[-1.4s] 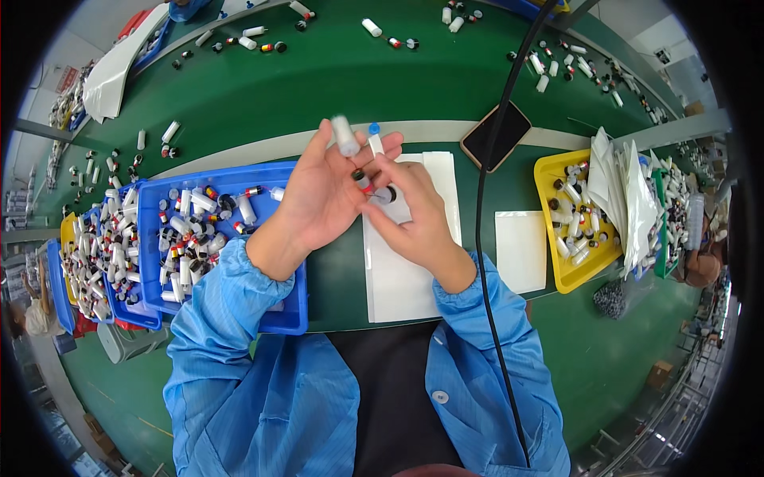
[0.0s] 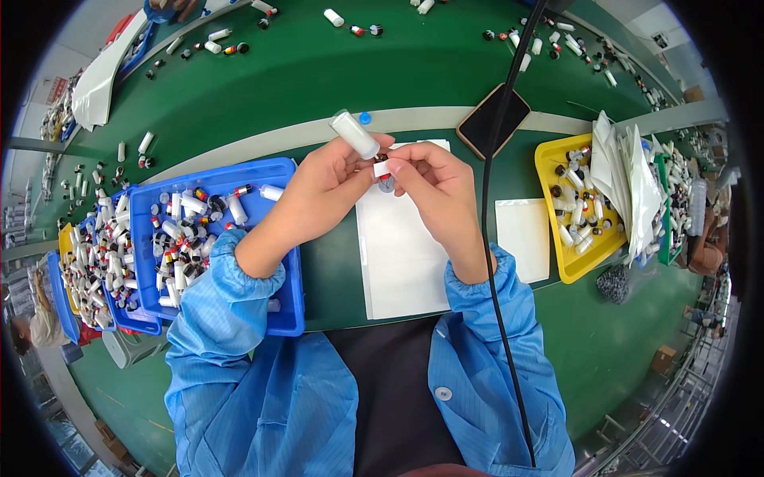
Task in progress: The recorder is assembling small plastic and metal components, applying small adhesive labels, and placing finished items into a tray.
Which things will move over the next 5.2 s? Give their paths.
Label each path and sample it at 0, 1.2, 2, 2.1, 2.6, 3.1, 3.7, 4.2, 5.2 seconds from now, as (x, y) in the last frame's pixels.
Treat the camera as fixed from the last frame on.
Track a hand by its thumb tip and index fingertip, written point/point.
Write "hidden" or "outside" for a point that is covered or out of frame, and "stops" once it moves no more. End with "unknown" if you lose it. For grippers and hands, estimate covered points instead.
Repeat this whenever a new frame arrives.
white cylinder component with wired caps: (362, 143) (207, 98) stops
white cylinder component with wired caps: (218, 48) (218, 48) (189, 50) (186, 40) (405, 154) (397, 165) (388, 164) (387, 166) (353, 124)
left hand: (374, 174)/(388, 141) (209, 97)/(205, 81) (186, 51)/(192, 65) (172, 49)/(189, 53) (398, 164)/(384, 167) (376, 148)/(377, 177) (374, 138)/(386, 166) (382, 151)/(384, 183) (359, 139)/(375, 125)
right hand: (394, 164)/(391, 157) (430, 164)/(421, 143) (418, 153)/(425, 147) (417, 153)/(425, 149) (421, 148)/(427, 146) (432, 148)/(438, 146) (437, 151)/(432, 148) (443, 150)/(442, 145) (382, 173)/(401, 130)

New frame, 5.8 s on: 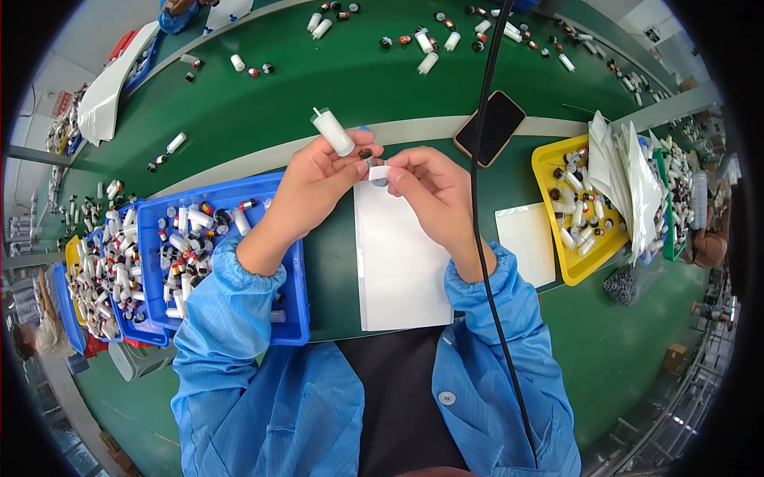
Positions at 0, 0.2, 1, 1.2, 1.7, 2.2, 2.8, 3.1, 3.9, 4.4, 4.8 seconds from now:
white cylinder component with wired caps: (341, 140) (347, 144) (349, 144) (346, 151) (276, 139) hidden hidden hidden (142, 167) stops
white cylinder component with wired caps: (242, 66) (242, 66) (242, 66) (242, 66) (242, 66) (214, 76) (333, 71) (445, 191) (413, 182) (330, 147) (321, 138)
small white adhesive label: hidden hidden hidden hidden hidden hidden hidden hidden hidden (417, 129) (430, 120)
left hand: (362, 166)/(371, 136) (367, 173)/(376, 140) (369, 174)/(377, 145) (369, 174)/(378, 148) (283, 131)/(285, 108) (216, 76)/(213, 89) (307, 85)/(310, 117) (396, 201)/(400, 206) (397, 190)/(409, 205) (333, 163)/(366, 139) (359, 174)/(362, 137)
right hand: (394, 176)/(391, 163) (390, 171)/(385, 157) (387, 170)/(383, 158) (386, 172)/(386, 156) (437, 154)/(434, 141) (443, 169)/(438, 157) (430, 176)/(425, 166) (433, 173)/(431, 165) (466, 152)/(474, 132) (371, 201)/(414, 136) (382, 196)/(431, 129)

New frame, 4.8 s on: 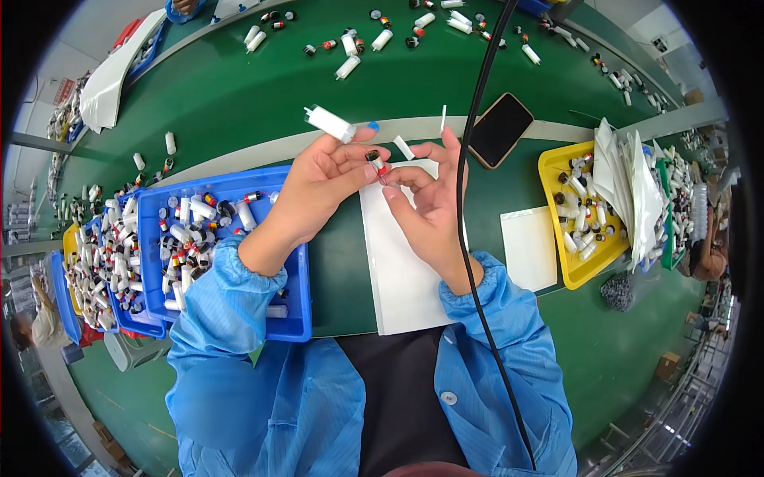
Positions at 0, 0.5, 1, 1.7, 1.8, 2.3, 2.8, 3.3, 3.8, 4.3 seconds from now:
white cylinder component with wired caps: (340, 131) (351, 147) (365, 152) (365, 163) (340, 160) (200, 120) stops
white cylinder component with wired caps: (347, 67) (347, 67) (347, 67) (347, 67) (347, 67) (347, 67) (316, 91) (370, 124) (371, 123) (380, 131)
small white adhesive label: (403, 148) (386, 178) (379, 177) (395, 197) hidden hidden hidden hidden hidden hidden
small white adhesive label: (443, 119) (407, 126) (401, 131) (392, 128) (400, 125) (412, 145) (415, 127) (415, 131) (402, 139) (403, 164)
left hand: (369, 170)/(373, 133) (371, 176)/(378, 144) (375, 184)/(382, 154) (385, 201)/(405, 169) (361, 189)/(377, 155) (303, 86)/(287, 72) (302, 60)/(335, 83) (384, 153)/(391, 132) (384, 159)/(390, 124) (385, 166)/(397, 131)
right hand: (391, 193)/(443, 128) (401, 178)/(414, 131) (392, 175)/(407, 133) (400, 192)/(406, 131) (404, 184)/(409, 131) (422, 154)/(423, 149) (385, 188)/(422, 133) (398, 176)/(416, 144) (397, 179)/(412, 148) (420, 163)/(413, 159)

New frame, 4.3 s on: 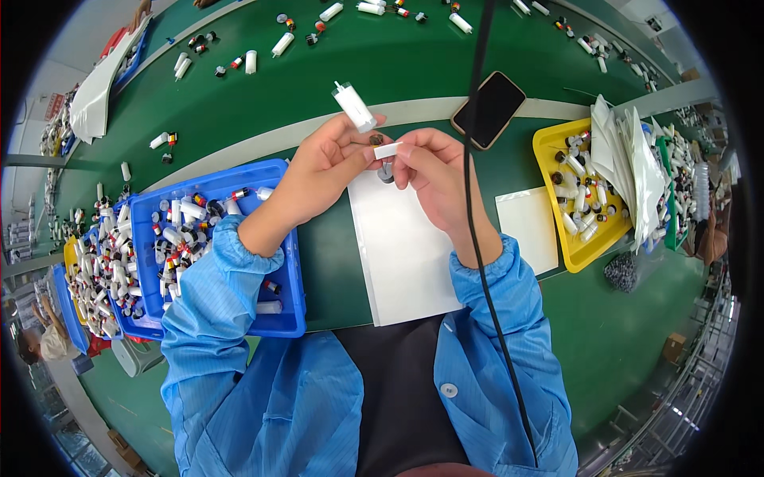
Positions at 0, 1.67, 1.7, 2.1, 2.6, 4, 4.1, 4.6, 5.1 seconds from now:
white cylinder component with wired caps: (361, 117) (144, 151) (149, 158) stops
white cylinder component with wired caps: (250, 61) (250, 61) (250, 61) (203, 75) (262, 116) (351, 123) (349, 122) (331, 120) (345, 130)
small white adhesive label: hidden hidden hidden hidden hidden (405, 121) (407, 118) (400, 134) (371, 153)
small white adhesive label: hidden hidden hidden hidden hidden (399, 127) (401, 125) (410, 185) (418, 193)
left hand: (368, 153)/(379, 116) (167, 121)/(159, 111) (171, 115)/(162, 107) (228, 75)/(214, 82) (252, 80)/(285, 111) (362, 164)/(378, 133) (363, 161)/(375, 130) (354, 146)/(361, 115) (360, 157)/(368, 122)
right hand: (404, 147)/(397, 144) (371, 198)/(362, 178) (371, 198)/(361, 176) (371, 197)/(360, 170) (369, 198)/(366, 185) (377, 169)/(411, 125) (379, 167)/(414, 122) (410, 143)/(409, 134) (392, 146)/(379, 150)

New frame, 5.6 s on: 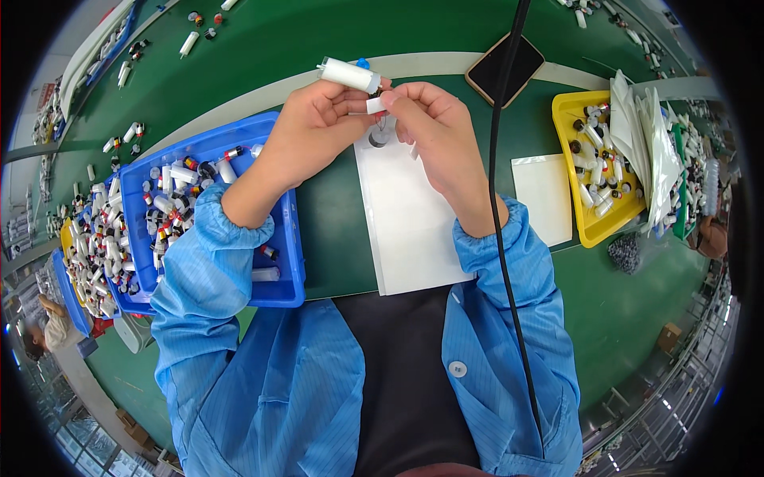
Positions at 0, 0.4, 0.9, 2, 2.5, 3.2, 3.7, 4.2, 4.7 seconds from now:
white cylinder component with wired caps: (357, 82) (350, 87) (259, 56) (192, 78) stops
white cylinder component with wired caps: (189, 44) (189, 44) (189, 44) (351, 65) (333, 61) (328, 63) (348, 76) (351, 90) (354, 61)
small white adhesive label: (415, 149) (403, 126) (388, 101) hidden hidden (412, 87) (371, 109) hidden hidden
left hand: (371, 116)/(382, 81) (372, 119)/(387, 100) (267, 43)/(263, 25) (327, 34)/(370, 48) (364, 102)/(370, 59) (355, 98)/(364, 63) (363, 111)/(375, 73) (374, 118)/(384, 88) (316, 68)/(328, 37)
right hand: (390, 97)/(383, 100) (398, 105)/(403, 91) (402, 110)/(416, 86) (377, 121)/(394, 99) (385, 116)/(403, 103) (410, 103)/(431, 85) (388, 105)/(409, 84) (383, 113)/(408, 89) (390, 118)/(397, 96)

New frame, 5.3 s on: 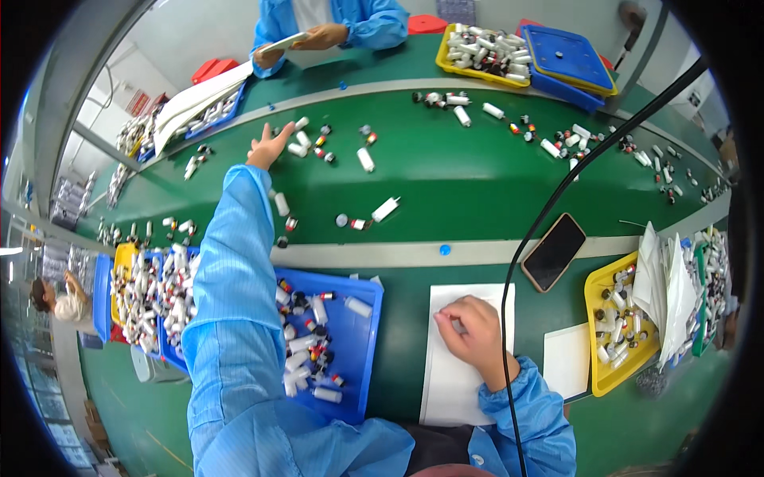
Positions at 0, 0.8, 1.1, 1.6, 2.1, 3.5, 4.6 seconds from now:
bunch of white cylinder components: (298, 140) (365, 149) (302, 216) (301, 342) hidden hidden hidden
small bunch of white cylinder components: (449, 104) (449, 104) (449, 104) (449, 104) (431, 98) (372, 356) hidden
left hand: (294, 128)/(265, 127) (368, 156)/(366, 141) (291, 236)/(300, 201) (336, 259)/(350, 217) (422, 118)/(422, 92) (283, 295)/(292, 276) (446, 250)/(465, 240)
right hand: (437, 317)/(445, 317) (436, 314)/(446, 315) (442, 313)/(449, 316) (438, 314)/(447, 317) (434, 320)/(446, 323) (464, 310)/(462, 294) (458, 303)/(492, 274)

